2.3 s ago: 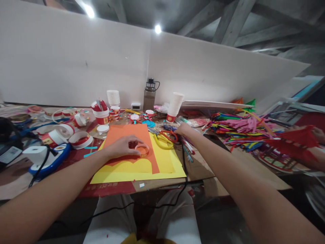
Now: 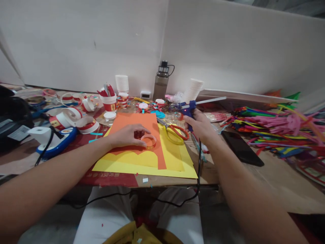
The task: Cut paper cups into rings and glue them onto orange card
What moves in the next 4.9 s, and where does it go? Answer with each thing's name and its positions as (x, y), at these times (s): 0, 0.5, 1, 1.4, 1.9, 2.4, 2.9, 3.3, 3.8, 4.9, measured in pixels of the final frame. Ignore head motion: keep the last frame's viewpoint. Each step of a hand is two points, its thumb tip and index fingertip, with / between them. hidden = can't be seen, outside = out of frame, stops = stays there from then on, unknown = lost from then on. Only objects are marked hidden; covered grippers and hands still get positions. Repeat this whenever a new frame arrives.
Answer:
blue hot glue gun: (187, 109) (183, 110) (175, 114) (173, 117) (173, 119) (169, 126) (164, 130) (160, 133) (158, 135) (156, 136)
left hand: (147, 145)/(150, 135) (146, 146)/(151, 133) (148, 145)/(151, 135) (147, 145)/(150, 134) (147, 145)/(151, 136) (147, 146)/(149, 136) (148, 146)/(141, 140) (147, 146)/(144, 140) (147, 146)/(149, 139) (147, 146)/(150, 137)
right hand: (183, 117)/(185, 115) (184, 118)/(184, 114) (179, 123)/(178, 118) (178, 126)/(177, 121) (178, 127)/(176, 122) (173, 134)/(169, 126) (168, 138)/(168, 135) (166, 141)/(169, 141) (167, 142)/(164, 140) (166, 142)/(160, 140)

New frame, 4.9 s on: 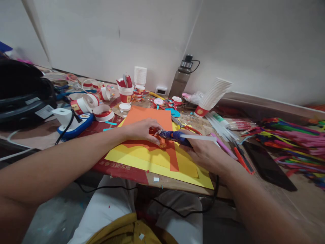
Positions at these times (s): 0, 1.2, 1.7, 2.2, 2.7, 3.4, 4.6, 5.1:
right hand: (183, 144)/(176, 140) (185, 146)/(181, 143) (182, 145)/(176, 140) (177, 145)/(174, 140) (178, 145)/(175, 140) (176, 146)/(175, 143) (183, 146)/(178, 142) (187, 148)/(179, 148)

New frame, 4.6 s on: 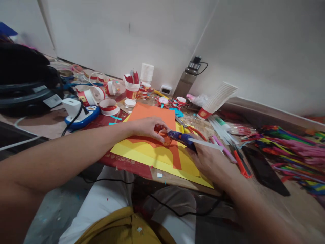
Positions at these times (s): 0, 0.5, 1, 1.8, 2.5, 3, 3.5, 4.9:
right hand: (187, 145)/(183, 141) (192, 148)/(183, 147) (186, 148)/(180, 149) (188, 151)/(184, 152) (185, 146)/(185, 147) (186, 143)/(186, 141) (181, 142)/(179, 137) (184, 143)/(181, 136)

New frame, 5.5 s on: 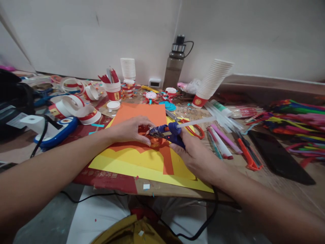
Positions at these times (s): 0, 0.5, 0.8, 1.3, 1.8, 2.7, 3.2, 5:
blue hot glue gun: (169, 132) (168, 133) (168, 132) (174, 132) (172, 133) (173, 133) (171, 132) (191, 130)
paper cup ring: (154, 141) (154, 141) (154, 141) (154, 141) (154, 141) (154, 141) (154, 141) (165, 137)
left hand: (152, 145)/(155, 133) (152, 145)/(156, 132) (152, 145)/(156, 132) (152, 145)/(156, 131) (153, 145)/(153, 132) (152, 144)/(153, 133) (151, 144)/(154, 133) (149, 115)/(144, 106)
right hand: (172, 142)/(170, 133) (172, 144)/(170, 136) (171, 143)/(169, 135) (176, 143)/(175, 139) (174, 143)/(175, 142) (176, 143)/(176, 139) (173, 143)/(173, 140) (190, 141)/(188, 132)

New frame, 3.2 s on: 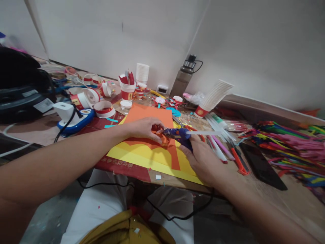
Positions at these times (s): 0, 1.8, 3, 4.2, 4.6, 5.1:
blue hot glue gun: (180, 135) (199, 135) (219, 112) (251, 112) (245, 111) (236, 112)
orange card sheet: (150, 127) (150, 132) (144, 144) (158, 153) (154, 150) (149, 151)
paper cup ring: (162, 138) (169, 140) (173, 142) (179, 146) (177, 141) (175, 137)
yellow-handled scissors: hidden hidden (194, 135) hidden (186, 128) (186, 128)
red-handled scissors: (203, 135) (203, 135) (203, 135) hidden (212, 127) (212, 127)
left hand: (162, 143)/(163, 134) (157, 117)/(153, 109) (154, 111)/(148, 110) unknown
right hand: (181, 144)/(180, 142) (198, 143)/(195, 136) (211, 121)/(208, 114) (246, 114)/(243, 115) (239, 114)/(238, 116) (230, 116)/(229, 117)

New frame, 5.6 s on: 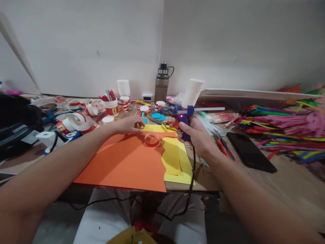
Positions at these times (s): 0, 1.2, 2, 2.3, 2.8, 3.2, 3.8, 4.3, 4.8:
blue hot glue gun: (182, 115) (180, 116) (169, 107) (171, 116) (167, 121) (164, 125) (159, 130) stops
orange card sheet: (127, 161) (127, 164) (125, 164) (126, 167) stops
paper cup ring: (152, 140) (146, 135) stops
left hand: (143, 132)/(142, 129) (140, 146)/(143, 127) (145, 140)/(149, 124) (146, 140)/(148, 125) (146, 139)/(147, 125) (146, 140)/(147, 124) (147, 140)/(148, 123) (147, 140)/(149, 121) (147, 140)/(149, 120)
right hand: (179, 122)/(179, 120) (176, 123)/(178, 123) (166, 118)/(167, 114) (169, 126)/(168, 118) (167, 129)/(165, 122) (164, 132)/(163, 129) (161, 136)/(161, 135) (160, 137)/(160, 135) (160, 137)/(163, 138)

